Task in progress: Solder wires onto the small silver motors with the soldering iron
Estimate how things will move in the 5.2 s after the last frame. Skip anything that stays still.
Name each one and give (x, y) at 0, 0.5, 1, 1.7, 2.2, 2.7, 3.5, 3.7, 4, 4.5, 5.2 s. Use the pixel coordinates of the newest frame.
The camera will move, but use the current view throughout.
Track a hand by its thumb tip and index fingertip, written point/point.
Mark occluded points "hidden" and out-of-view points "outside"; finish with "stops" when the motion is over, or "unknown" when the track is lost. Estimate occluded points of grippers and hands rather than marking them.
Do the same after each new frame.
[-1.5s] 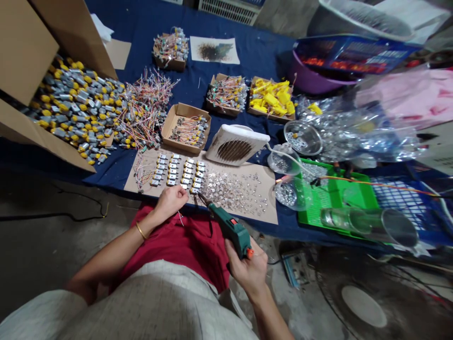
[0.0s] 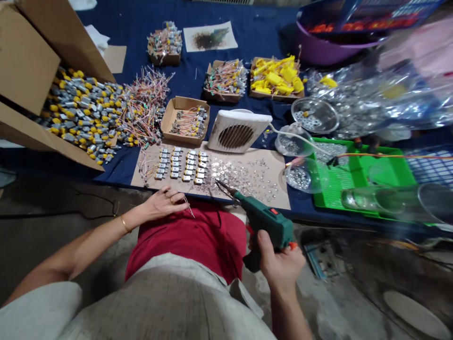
green soldering gun: (268, 223) (266, 219) (254, 214) (249, 202) (240, 194) (237, 190) (242, 191) (249, 195) (260, 196) (269, 203) (266, 208)
thin red and white wire lead: (190, 208) (191, 202) (192, 197) stops
left hand: (178, 203)/(187, 202) (180, 185)/(183, 182) (189, 187)/(194, 183) (193, 182)/(195, 181) (193, 179)/(194, 179) (193, 179)/(194, 179) (193, 179)/(195, 179) (193, 178)/(195, 179) (194, 179)/(195, 180) (177, 196)/(187, 193) (189, 187)/(183, 188)
right hand: (257, 227)/(256, 239) (259, 226)/(257, 239) (249, 218)/(246, 224) (243, 209)/(248, 227) (234, 199)/(241, 217) (231, 197)/(243, 214) (235, 198)/(245, 212) (242, 202)/(251, 220) (250, 201)/(254, 223) (262, 208)/(259, 227) (263, 216)/(259, 230)

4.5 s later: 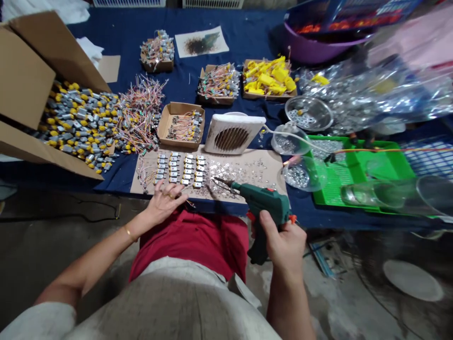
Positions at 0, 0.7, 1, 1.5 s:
left hand: (176, 201)/(186, 198) (187, 192)/(181, 193) stops

